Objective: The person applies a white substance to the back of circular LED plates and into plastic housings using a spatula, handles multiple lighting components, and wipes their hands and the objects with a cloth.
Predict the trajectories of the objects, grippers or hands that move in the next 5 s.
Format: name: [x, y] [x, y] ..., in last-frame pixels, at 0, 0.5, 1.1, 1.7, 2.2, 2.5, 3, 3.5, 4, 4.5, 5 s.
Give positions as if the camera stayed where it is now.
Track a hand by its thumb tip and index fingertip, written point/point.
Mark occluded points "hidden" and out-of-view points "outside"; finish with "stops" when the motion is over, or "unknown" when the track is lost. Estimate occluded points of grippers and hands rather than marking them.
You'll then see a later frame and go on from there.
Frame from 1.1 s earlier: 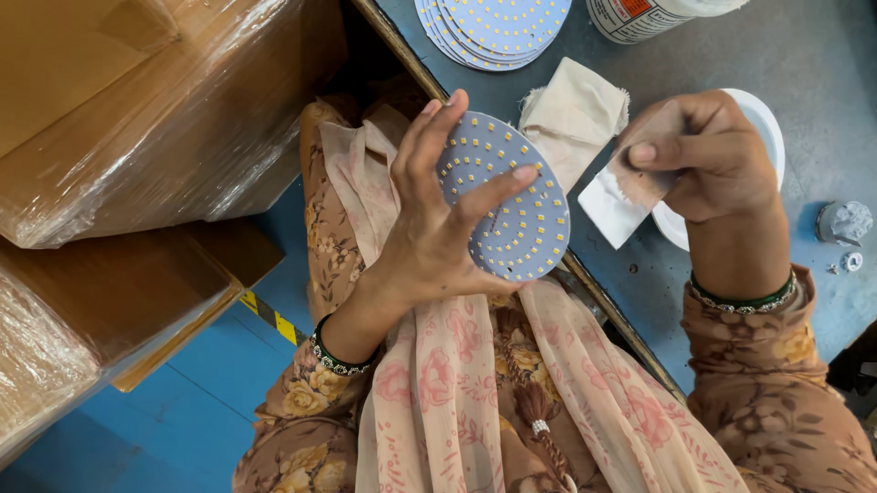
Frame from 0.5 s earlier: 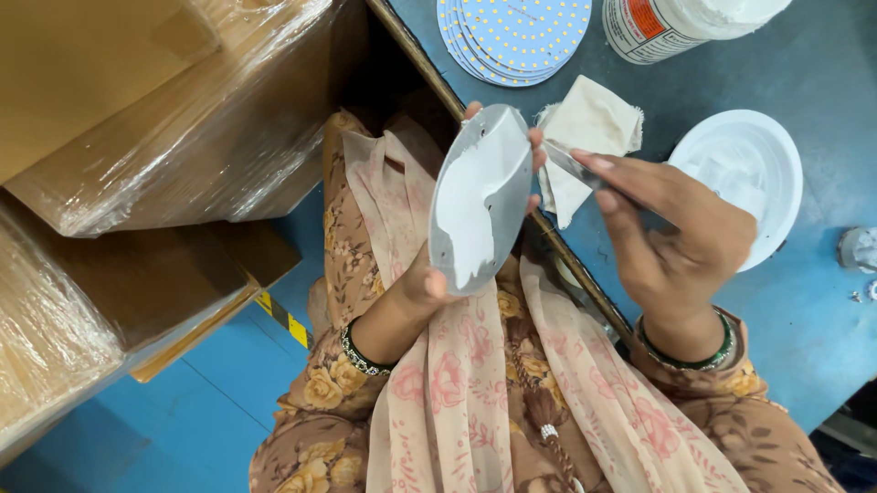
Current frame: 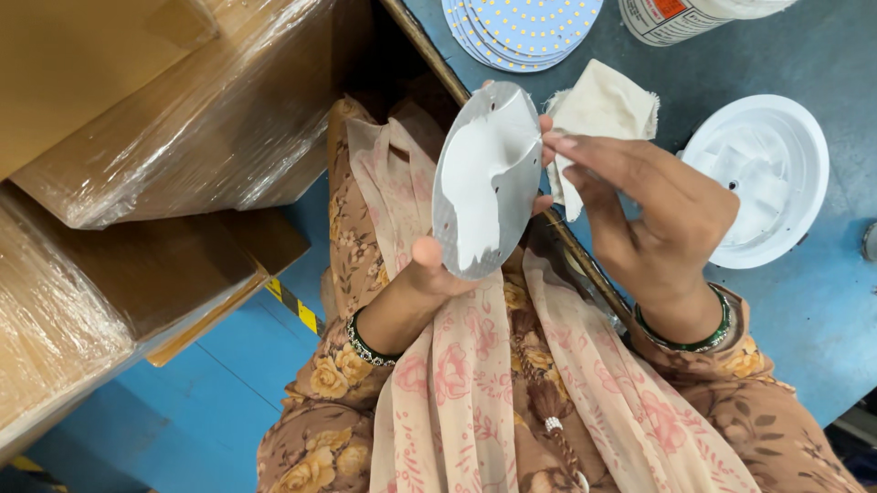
round LED plate: [486, 179] [479, 165] [504, 177] [492, 171] [493, 167] [481, 148] [491, 158] [483, 160] [454, 130] [483, 145] [489, 124]
flat metal spatula: [582, 162] [573, 195] [591, 151] [543, 208] [554, 217] [527, 259] [601, 168] [562, 188] [565, 246] [576, 157] [605, 216]
left hand: [417, 254]/[497, 117] [419, 233]/[480, 91] [513, 304]/[485, 113] [468, 290]/[489, 93] [429, 244]/[506, 101] [423, 217]/[497, 97] [397, 207]/[508, 103] [397, 207]/[490, 86] [356, 150]/[442, 52] [383, 164]/[499, 83] [414, 145]/[497, 61]
right hand: [567, 157]/[564, 133] [567, 184]/[568, 165] [583, 139]/[592, 121] [545, 195]/[546, 181] [543, 200]/[551, 191] [518, 240]/[511, 233] [606, 149]/[604, 143] [558, 172]/[557, 165] [569, 231]/[566, 227] [585, 149]/[577, 140] [611, 196]/[595, 187]

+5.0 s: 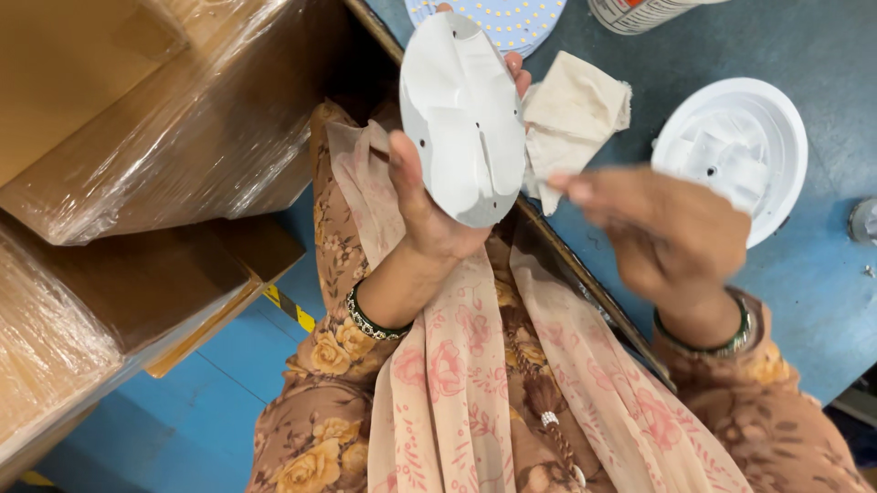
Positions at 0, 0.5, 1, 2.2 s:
round LED plate: [463, 119] [457, 112] [458, 118] [438, 113]
flat metal spatula: [582, 205] [540, 239] [513, 202] [552, 225]
left hand: [387, 144]/[470, 56] [390, 160]/[453, 47] [369, 150]/[469, 52] [344, 139]/[447, 45]
right hand: [588, 185]/[570, 177] [579, 209]/[554, 203] [549, 203]/[520, 188] [562, 205]/[549, 204]

